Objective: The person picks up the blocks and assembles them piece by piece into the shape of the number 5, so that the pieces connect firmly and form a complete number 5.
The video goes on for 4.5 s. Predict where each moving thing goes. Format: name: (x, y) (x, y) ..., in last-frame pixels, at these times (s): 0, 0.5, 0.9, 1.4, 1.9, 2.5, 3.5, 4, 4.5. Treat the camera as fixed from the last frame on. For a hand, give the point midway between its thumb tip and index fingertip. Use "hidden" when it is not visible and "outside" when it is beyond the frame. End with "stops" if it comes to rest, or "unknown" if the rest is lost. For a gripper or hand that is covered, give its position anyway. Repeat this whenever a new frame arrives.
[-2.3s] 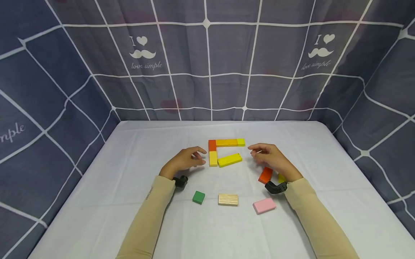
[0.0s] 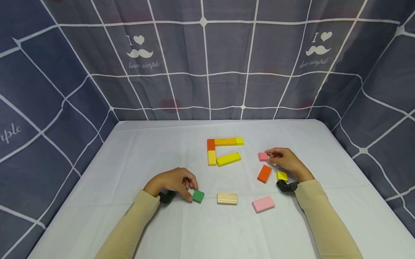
small pink square block: (263, 157) (261, 157) (257, 158) (251, 158) (247, 158) stops
right hand: (266, 157) (264, 158) (260, 159) (254, 159) (250, 159) (248, 159) (252, 157) (263, 159) (269, 167)

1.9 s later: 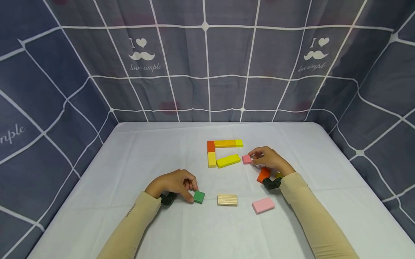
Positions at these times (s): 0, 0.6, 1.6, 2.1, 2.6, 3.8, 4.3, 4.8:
right hand: (250, 160) (248, 161) (252, 159) (262, 161) (269, 169) (267, 177) (263, 176) (258, 176)

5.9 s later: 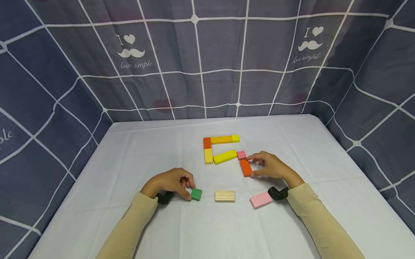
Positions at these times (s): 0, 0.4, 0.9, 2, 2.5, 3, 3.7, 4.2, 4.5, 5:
pink rectangular block: (261, 200) (261, 200) (261, 200) (261, 200) (261, 200) (261, 200) (259, 198) (254, 192) stops
right hand: (248, 169) (247, 168) (247, 167) (251, 172) (253, 186) (257, 196) (259, 202) (254, 194) (255, 193) (256, 192)

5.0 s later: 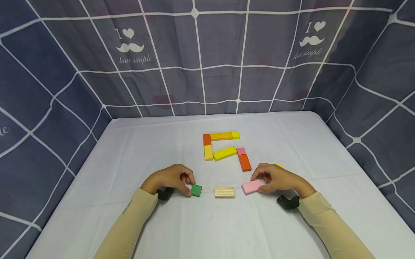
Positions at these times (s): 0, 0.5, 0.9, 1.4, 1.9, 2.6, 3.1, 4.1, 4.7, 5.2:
pink rectangular block: (252, 186) (249, 183) (246, 180) (245, 179) stops
right hand: (256, 188) (252, 185) (249, 182) (247, 180) (247, 179) (247, 178) (245, 178) (236, 188) (231, 196) (232, 193)

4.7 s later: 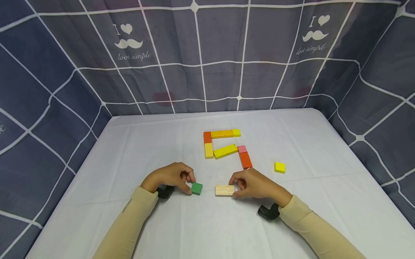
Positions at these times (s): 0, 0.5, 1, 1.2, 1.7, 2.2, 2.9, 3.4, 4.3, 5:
natural wood rectangular block: (225, 191) (226, 189) (226, 186) (227, 185) stops
green square block: (196, 189) (196, 189) (196, 189) (196, 189) (197, 188) (200, 188) (211, 185) stops
right hand: (232, 194) (233, 191) (233, 188) (234, 187) (234, 186) (234, 185) (233, 185) (239, 177) (277, 161) (282, 170)

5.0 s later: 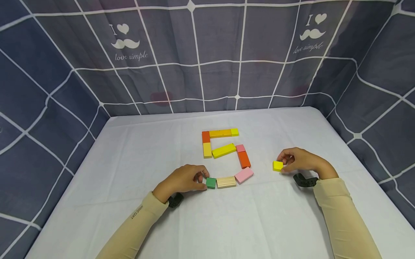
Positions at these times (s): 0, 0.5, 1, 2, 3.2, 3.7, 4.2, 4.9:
small yellow square block: (278, 166) (278, 166) (274, 165) (261, 161) (241, 165) (233, 166) (225, 168) (216, 169)
right hand: (281, 169) (283, 169) (278, 168) (264, 164) (245, 167) (235, 169) (228, 169) (218, 170)

